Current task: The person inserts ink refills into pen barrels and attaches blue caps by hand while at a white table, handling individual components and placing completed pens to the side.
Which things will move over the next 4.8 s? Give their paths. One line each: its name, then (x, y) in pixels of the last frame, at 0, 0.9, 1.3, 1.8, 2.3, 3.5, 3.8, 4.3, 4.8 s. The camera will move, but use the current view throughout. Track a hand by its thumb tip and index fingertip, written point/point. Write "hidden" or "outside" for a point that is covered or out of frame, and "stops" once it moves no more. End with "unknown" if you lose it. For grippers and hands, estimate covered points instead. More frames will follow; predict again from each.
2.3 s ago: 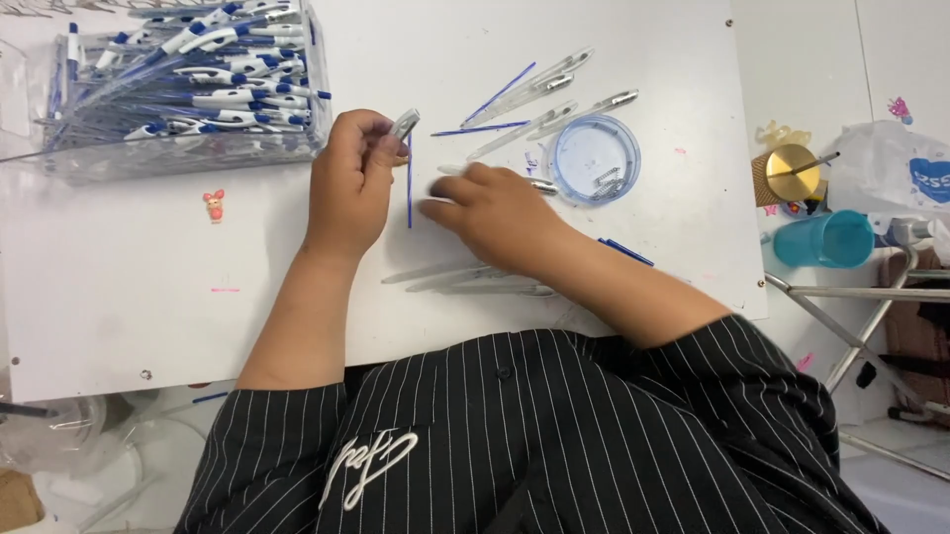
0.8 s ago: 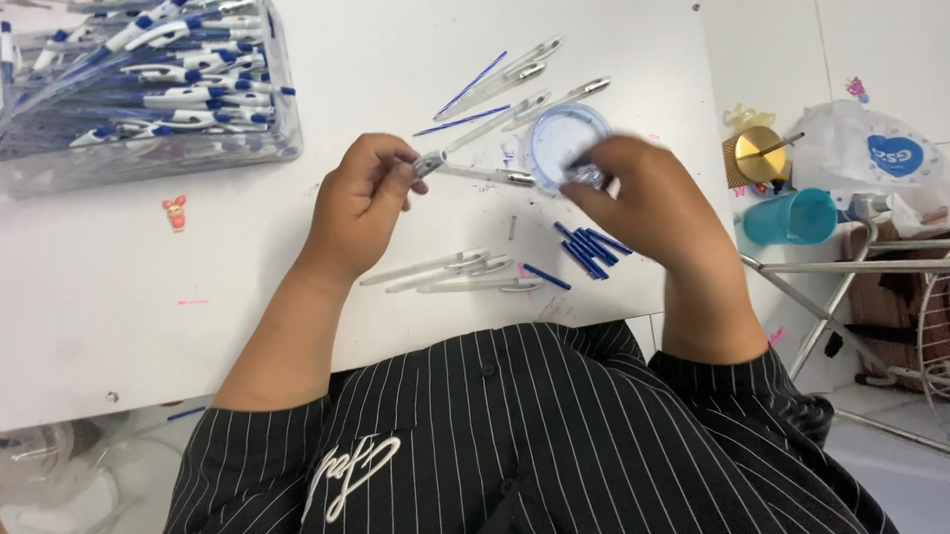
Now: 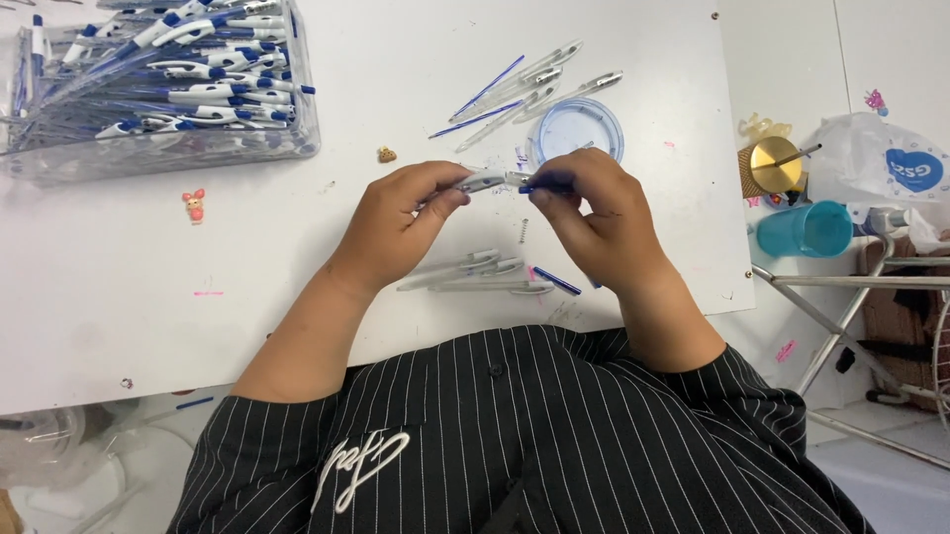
clear pen barrel with white clip: (475, 182) (477, 218) (476, 197) (475, 196) (475, 196) hidden hidden hidden hidden
clear pen barrel with white clip: (505, 119) (505, 119) (505, 119) (505, 119) (505, 119) (539, 105) (525, 111) (506, 163) (468, 116)
blue pen cap stick: (534, 188) (505, 221) (525, 187) hidden hidden hidden hidden hidden hidden
left hand: (461, 189)/(474, 179) (463, 219)/(480, 216) (463, 208)/(472, 190) (463, 205)/(468, 189) (465, 206)/(470, 191) (504, 125)/(485, 139) (472, 129)/(473, 140) (454, 171)/(468, 174) (420, 148)/(440, 145)
right hand: (540, 188)/(530, 181) (499, 226)/(478, 196) (532, 187)/(528, 177) (532, 172)/(524, 188) (522, 157)/(513, 209) (620, 150)/(618, 140) (604, 142)/(596, 143) (573, 146)/(564, 143) (539, 102)/(512, 93)

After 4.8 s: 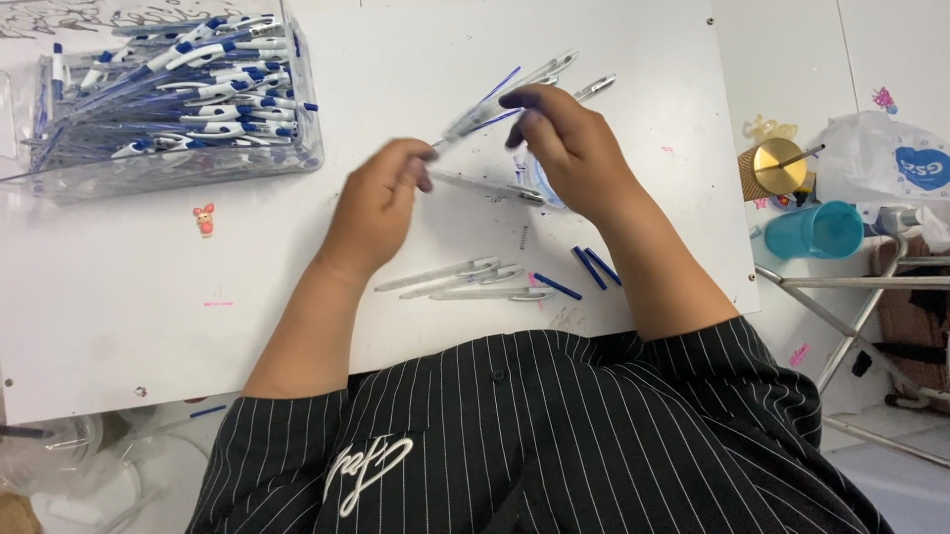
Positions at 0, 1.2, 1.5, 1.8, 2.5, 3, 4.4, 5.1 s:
clear pen barrel with white clip: (457, 131) (432, 146) (432, 146) (438, 151) (478, 170) (484, 171) (488, 190) (490, 200)
blue ink refill: (490, 120) (503, 121) (512, 119) (510, 122) (468, 174) (473, 176) (477, 194) (476, 204)
blue pen cap stick: hidden hidden hidden hidden (636, 231) (599, 194) (576, 167) (554, 189)
left hand: (414, 163)/(433, 159) (399, 163)/(412, 158) (399, 163)/(412, 157) (406, 168)/(418, 162) (456, 183)/(457, 180) (456, 186)/(462, 186) (463, 199)/(473, 195) (466, 208)/(469, 207)
right hand: (529, 115)/(503, 107) (576, 93)/(546, 105) (588, 90)/(559, 99) (579, 92)/(552, 102) (639, 252)/(638, 230) (614, 207)/(608, 191) (570, 168)/(571, 158) (572, 174)/(550, 199)

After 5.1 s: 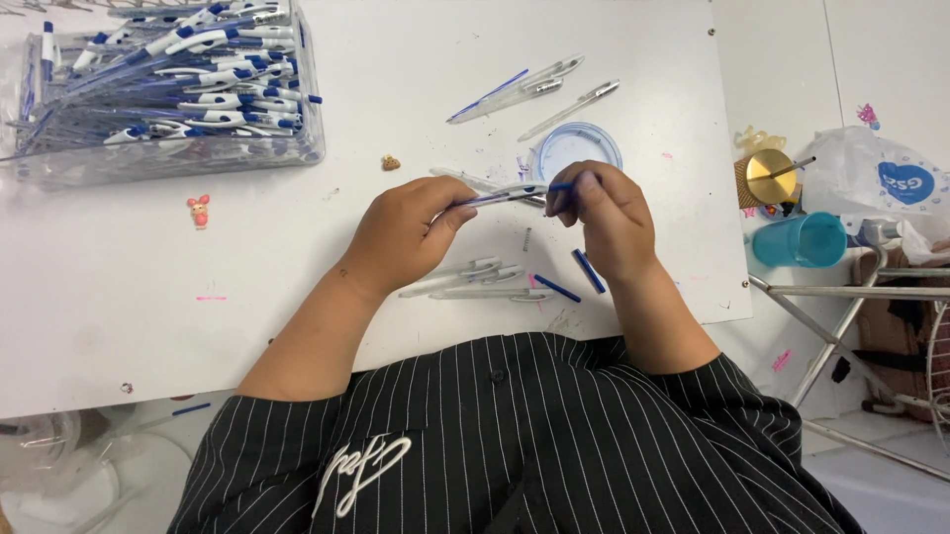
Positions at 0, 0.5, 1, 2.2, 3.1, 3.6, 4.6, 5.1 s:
clear pen barrel with white clip: (528, 82) (528, 82) (528, 82) (540, 77) (480, 132) (477, 139) (475, 138) (497, 171)
left hand: (472, 203)/(475, 202) (473, 207)/(473, 206) (458, 201)/(464, 189) (509, 101)/(493, 96) (429, 165)/(435, 161) (425, 166)/(432, 174) (426, 165)/(432, 169) (441, 183)/(457, 182)
right hand: (579, 173)/(556, 197) (567, 181)/(556, 176) (574, 172)/(548, 165) (638, 188)/(637, 181) (594, 191)/(587, 174) (591, 195)/(581, 176) (585, 156)/(587, 140) (585, 147)/(595, 131)

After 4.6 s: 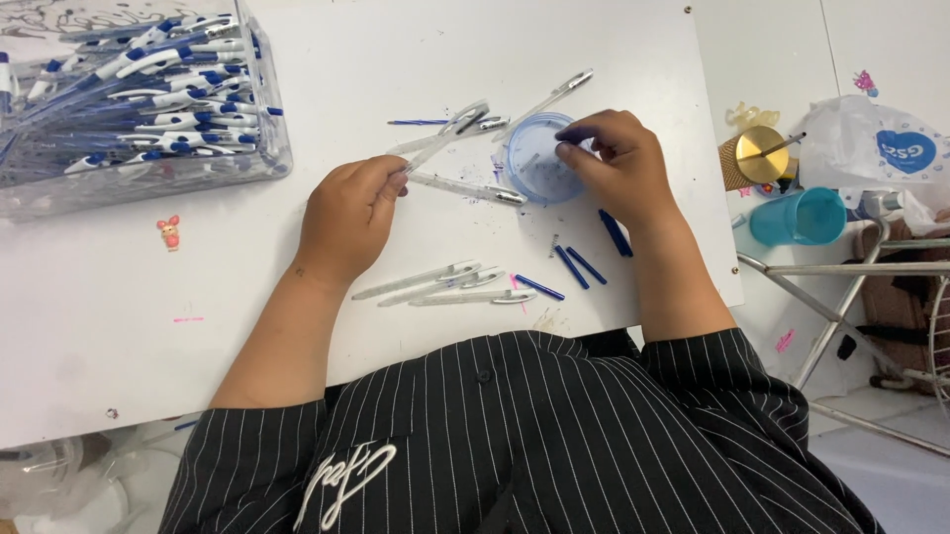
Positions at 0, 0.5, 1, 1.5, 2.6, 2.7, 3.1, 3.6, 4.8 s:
clear pen barrel with white clip: (445, 138) (468, 171) (460, 154) (381, 102) (457, 159) (468, 161) (478, 153) (490, 172) (503, 199)
blue ink refill: (423, 122) (423, 122) (423, 122) (411, 126) (579, 87) (530, 125) (463, 162) (475, 181) (491, 202)
blue pen cap stick: hidden hidden hidden hidden hidden hidden (621, 225) (567, 196) (572, 184)
left hand: (397, 170)/(404, 173) (412, 188)/(430, 184) (401, 177)/(422, 176) (345, 157)/(362, 148) (406, 194)/(422, 184) (410, 188)/(429, 186) (420, 187)/(430, 185) (436, 201)/(445, 199) (436, 208)/(451, 201)
right hand: (562, 148)/(562, 132) (556, 142)/(564, 125) (512, 145)/(515, 121) (433, 118)/(443, 125) (568, 91)/(545, 97) (499, 165)/(492, 122) (633, 234)/(636, 207) (586, 207)/(579, 192) (582, 180)/(567, 169)

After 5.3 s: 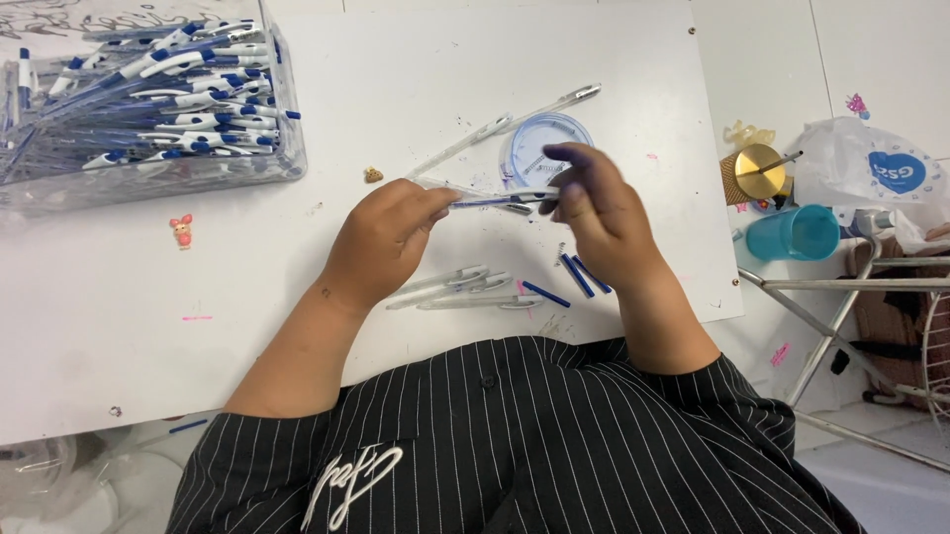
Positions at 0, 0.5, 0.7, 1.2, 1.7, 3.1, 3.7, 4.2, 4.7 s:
round blue dish of springs: (548, 154) (548, 154) (548, 154) (548, 154) (548, 154) (638, 160) (652, 166) stops
clear pen barrel with white clip: (462, 144) (462, 144) (462, 144) (462, 144) (462, 144) (462, 144) (497, 137) hidden hidden
clear pen barrel with white clip: (472, 193) (472, 193) (472, 193) (472, 193) (472, 193) (472, 193) (531, 188) hidden hidden
bunch of clear pen barrels: (459, 288) (459, 288) (459, 288) (459, 288) (459, 288) (471, 289) (502, 207) (502, 166) (464, 154)
bunch of blue pen cap sticks: (585, 274) (585, 274) (585, 274) (585, 274) (585, 274) (585, 274) (589, 259) (581, 246) (588, 267)
left hand: (441, 205)/(460, 195) (442, 204)/(458, 195) (439, 208)/(454, 197) (435, 214)/(453, 205) (437, 216)/(456, 203) (483, 333)/(478, 257) (492, 226)/(527, 165) (533, 188)/(517, 136) (488, 179)/(482, 109)
right hand: (570, 185)/(550, 154) (567, 172)/(564, 173) (568, 174)/(561, 180) (562, 173)/(564, 172) (559, 179)/(559, 184) (618, 205)/(679, 120) (589, 271)/(596, 221) (580, 252)/(580, 237) (652, 168)/(653, 168)

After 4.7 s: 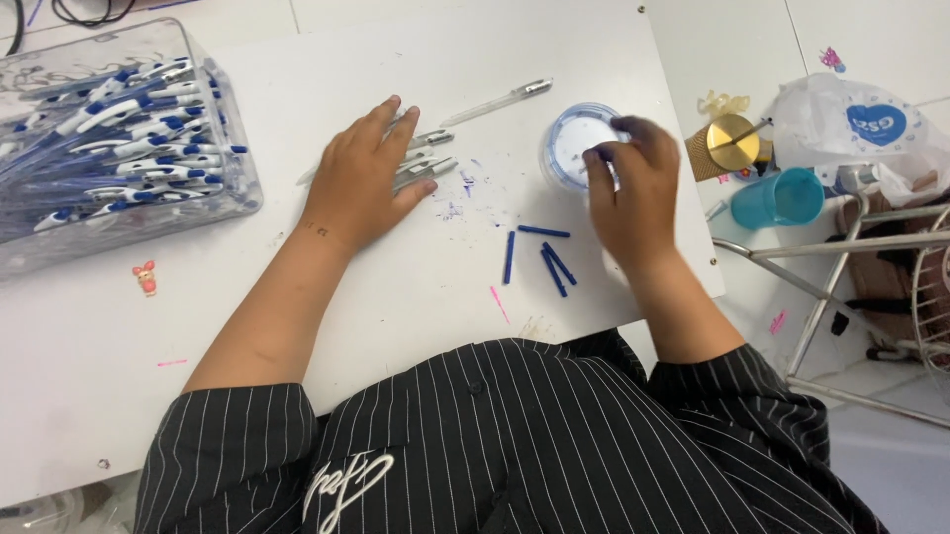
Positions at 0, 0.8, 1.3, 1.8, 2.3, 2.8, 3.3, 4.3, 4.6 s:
clear pen barrel with white clip: (497, 102) (412, 92) hidden hidden hidden hidden hidden (349, 71) (349, 71)
bunch of clear pen barrels: (404, 160) (437, 139) (426, 126) (429, 107) (405, 103) (369, 112) (357, 110) (344, 124) (344, 124)
bunch of blue pen cap sticks: (552, 261) (552, 261) (552, 261) (502, 224) (488, 157) (484, 162) (489, 153) (492, 183) (492, 183)
blue and white pen: hidden hidden hidden hidden hidden hidden hidden (28, 85) (369, 181)
left hand: (430, 183)/(412, 113) (442, 155)/(442, 134) (436, 152)/(436, 102) (406, 132)/(408, 90) (403, 136)/(401, 76) (446, 121)/(434, 92) (436, 109)/(430, 95) (10, 110)/(13, 103) (345, 205)/(356, 178)
right hand: (593, 153)/(594, 153) (440, 92)/(434, 95) (518, 189)/(520, 153) (507, 241)/(497, 208) (513, 177)/(489, 149) (487, 169)/(492, 154) (515, 160)/(502, 149) (540, 130)/(533, 124) (501, 169)/(491, 144)

